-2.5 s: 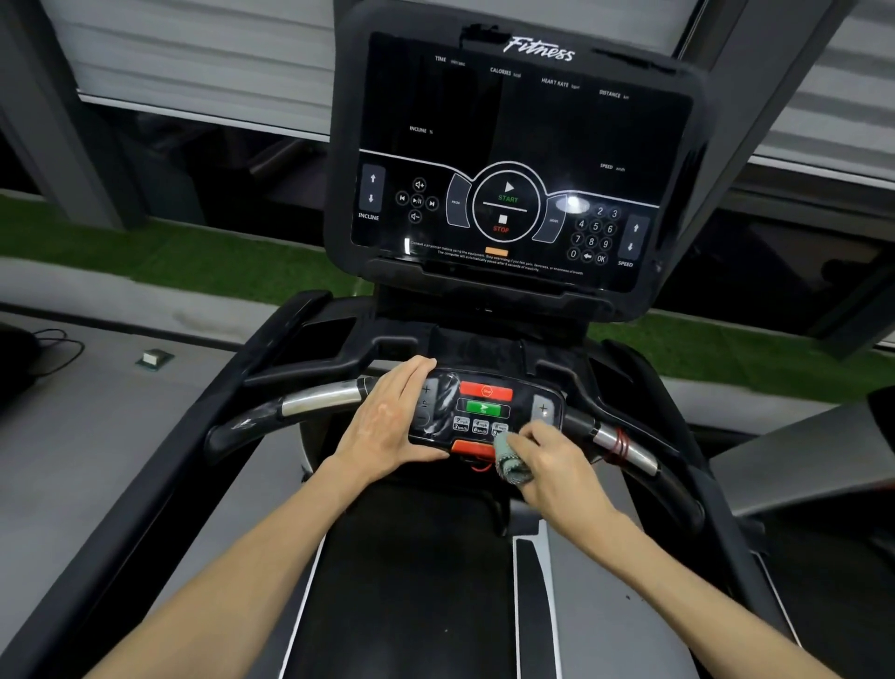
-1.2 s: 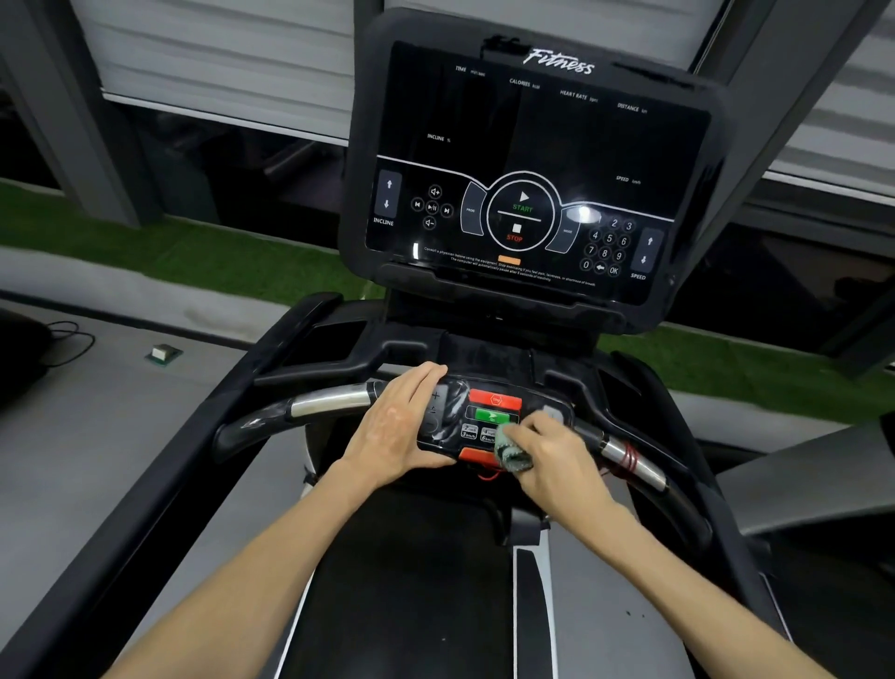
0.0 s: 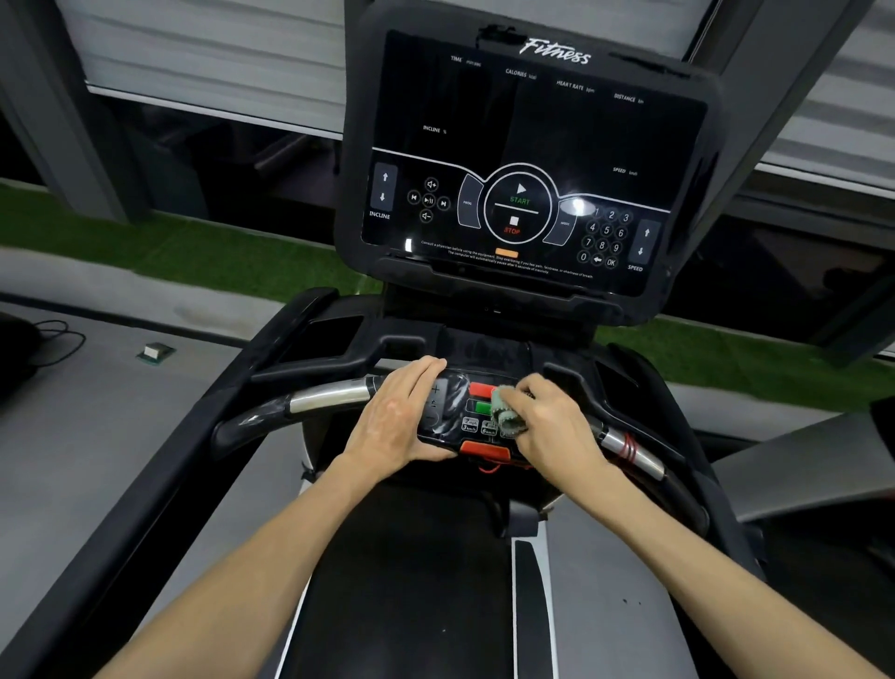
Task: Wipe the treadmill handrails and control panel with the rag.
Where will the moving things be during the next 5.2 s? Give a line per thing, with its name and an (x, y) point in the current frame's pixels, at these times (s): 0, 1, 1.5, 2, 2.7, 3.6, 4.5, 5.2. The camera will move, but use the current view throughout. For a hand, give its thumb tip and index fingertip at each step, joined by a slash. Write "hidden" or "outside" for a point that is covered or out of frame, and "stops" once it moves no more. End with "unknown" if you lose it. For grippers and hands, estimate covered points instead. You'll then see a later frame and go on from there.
green cleaning rag: (505, 414) (489, 418) (478, 440) (474, 442) (457, 424) (453, 425) (439, 406) (431, 389)
left hand: (453, 453)/(436, 362) (455, 452)/(435, 361) (453, 452)/(436, 362) (455, 451)/(433, 356) (384, 425)/(361, 375) stops
right hand: (530, 438)/(507, 402) (519, 437)/(494, 412) (509, 462)/(484, 436) (505, 466)/(478, 434) (490, 446)/(463, 415) (489, 445)/(457, 414) (473, 424)/(443, 400) (465, 406)/(435, 382)

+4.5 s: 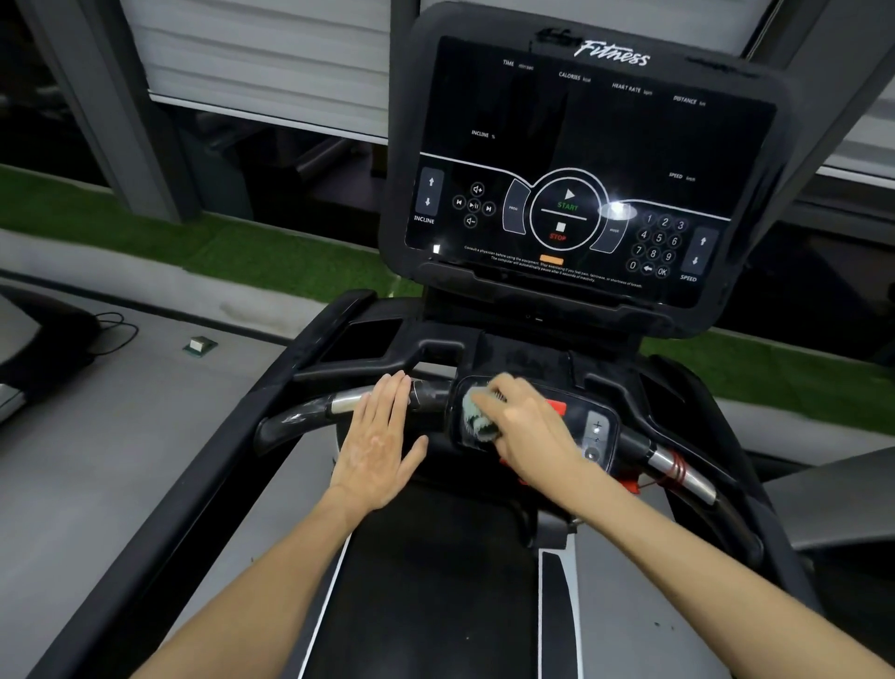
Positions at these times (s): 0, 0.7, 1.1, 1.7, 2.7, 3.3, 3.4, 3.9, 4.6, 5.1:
green cleaning rag: (480, 414) (472, 397) (462, 439) (451, 438) (536, 361) (542, 359) (544, 357) (552, 356) (562, 348) (538, 369)
left hand: (421, 433)/(401, 378) (421, 434)/(401, 378) (421, 435)/(400, 378) (420, 435)/(402, 379) (498, 357)/(505, 325) (533, 333)/(530, 334) (535, 327)/(535, 330) (552, 367)/(547, 330) (562, 345)/(543, 352) (520, 306)/(519, 337)
right hand: (514, 435)/(484, 409) (507, 416)/(476, 390) (488, 459)/(462, 424) (479, 455)/(454, 428) (531, 350)/(512, 339) (545, 365)/(556, 323) (524, 392)/(535, 336) (585, 342)/(555, 341) (595, 344)/(561, 334) (571, 388)/(585, 397)

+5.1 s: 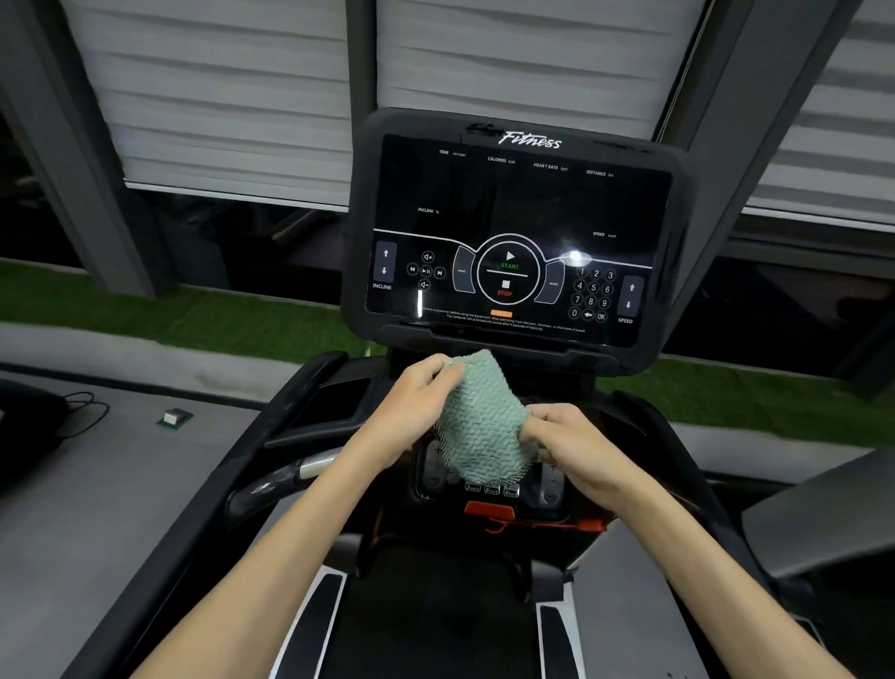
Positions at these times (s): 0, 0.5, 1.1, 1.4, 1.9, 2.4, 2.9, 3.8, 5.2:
green cleaning rag: (484, 420) (484, 418) (494, 424) (489, 416) (498, 448) (466, 453) (468, 461) (425, 451) (422, 463)
left hand: (463, 363)/(465, 392) (486, 420)/(471, 353) (471, 408)/(479, 407) (471, 397)/(472, 398) (397, 485)/(392, 432) (395, 496)/(390, 434) (396, 498)/(390, 435) (397, 503)/(391, 437) (387, 499)/(389, 435)
right hand: (517, 435)/(527, 443) (507, 410)/(498, 386) (502, 413)/(489, 406) (491, 414)/(488, 391) (523, 467)/(499, 433) (510, 484)/(485, 454) (515, 494)/(487, 456) (467, 470)/(442, 444) (419, 502)/(410, 487)

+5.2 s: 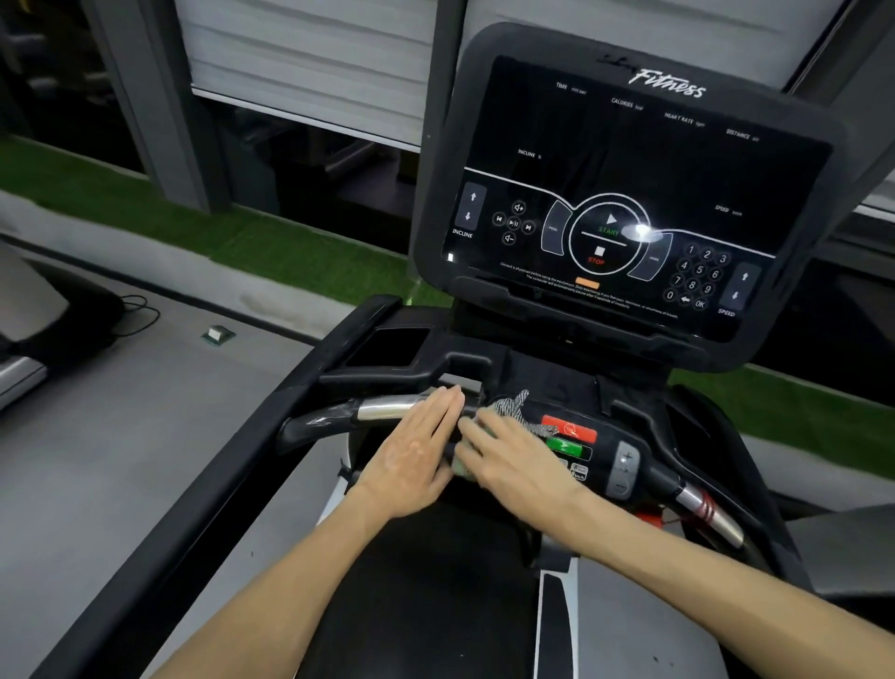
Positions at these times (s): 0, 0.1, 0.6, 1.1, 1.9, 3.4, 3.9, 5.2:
green cleaning rag: (489, 427) (492, 408) (491, 414) (599, 358) (604, 366) (538, 387) (553, 396) (647, 436)
left hand: (444, 456)/(455, 392) (443, 457)/(456, 393) (440, 452)/(456, 393) (510, 383)/(520, 363) (516, 298)/(525, 263) (513, 296)/(526, 259) (514, 297)/(528, 264) (515, 296)/(529, 266)
right hand: (483, 467)/(473, 449) (493, 425)/(483, 410) (487, 454)/(470, 435) (614, 366)/(586, 335) (623, 380)/(589, 350) (544, 388)/(519, 379) (556, 402)/(533, 386) (656, 446)/(633, 413)

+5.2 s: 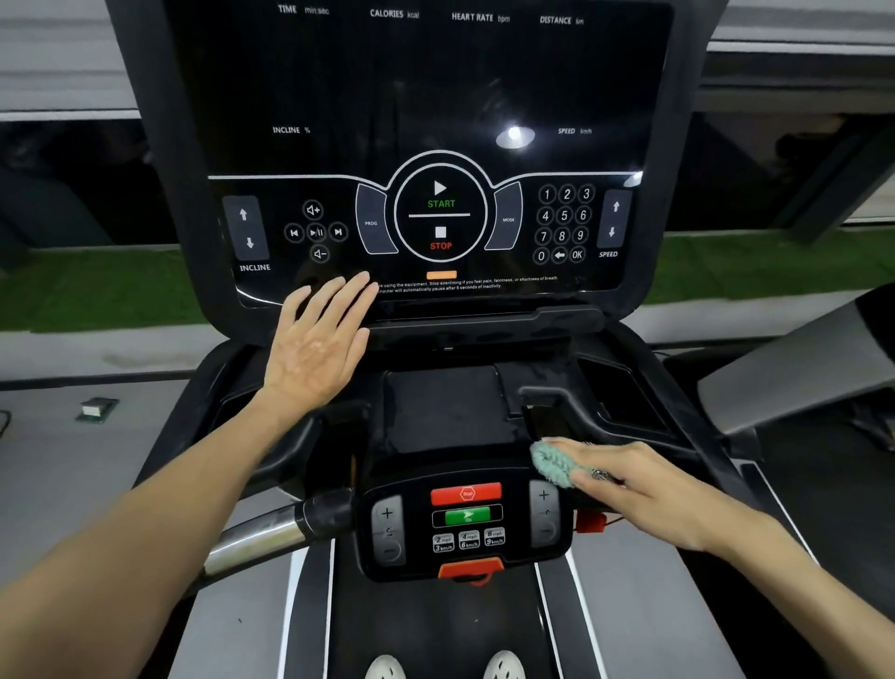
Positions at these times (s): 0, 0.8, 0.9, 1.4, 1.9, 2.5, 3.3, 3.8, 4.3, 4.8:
green cleaning rag: (557, 465) (523, 462) (470, 455) (556, 465) (550, 467) (569, 509) (561, 505) (564, 536) (524, 559) (445, 576)
left hand: (359, 322)/(363, 278) (359, 327)/(361, 280) (361, 327)/(361, 280) (365, 357)/(353, 308) (368, 364)/(352, 312) (361, 381)/(351, 324) (290, 558)/(274, 499) (298, 560)/(274, 498) stops
right hand: (569, 474)/(535, 439) (538, 473)/(513, 439) (476, 469)/(460, 451) (572, 475)/(542, 445) (563, 490)/(548, 435) (538, 542)/(561, 479) (556, 536)/(580, 481) (562, 546)/(573, 521) (502, 551)/(498, 564) (428, 576)/(452, 594)

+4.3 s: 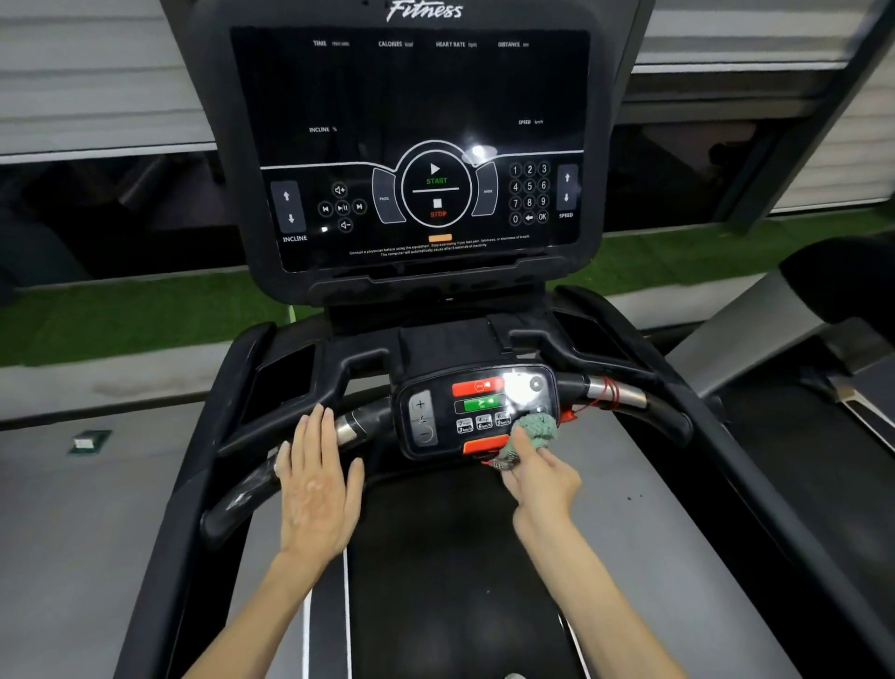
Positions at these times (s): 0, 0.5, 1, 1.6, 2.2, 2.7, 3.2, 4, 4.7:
green cleaning rag: (527, 437) (470, 449) (477, 428) (485, 439) (504, 441) (515, 444) (479, 449) (386, 394) (374, 403)
left hand: (353, 460)/(325, 418) (354, 460)/(326, 419) (353, 458)/(327, 419) (354, 458)/(326, 418) (355, 457)/(326, 418) (352, 457)/(323, 419) (351, 457)/(323, 417) (349, 459)/(324, 416) (311, 486)/(287, 438)
right hand: (510, 433)/(508, 444) (457, 445)/(475, 466) (468, 456)/(472, 426) (511, 471)/(487, 428) (553, 461)/(511, 432) (551, 441)/(513, 435) (518, 457)/(478, 443) (433, 411)/(397, 379) (422, 424)/(381, 391)

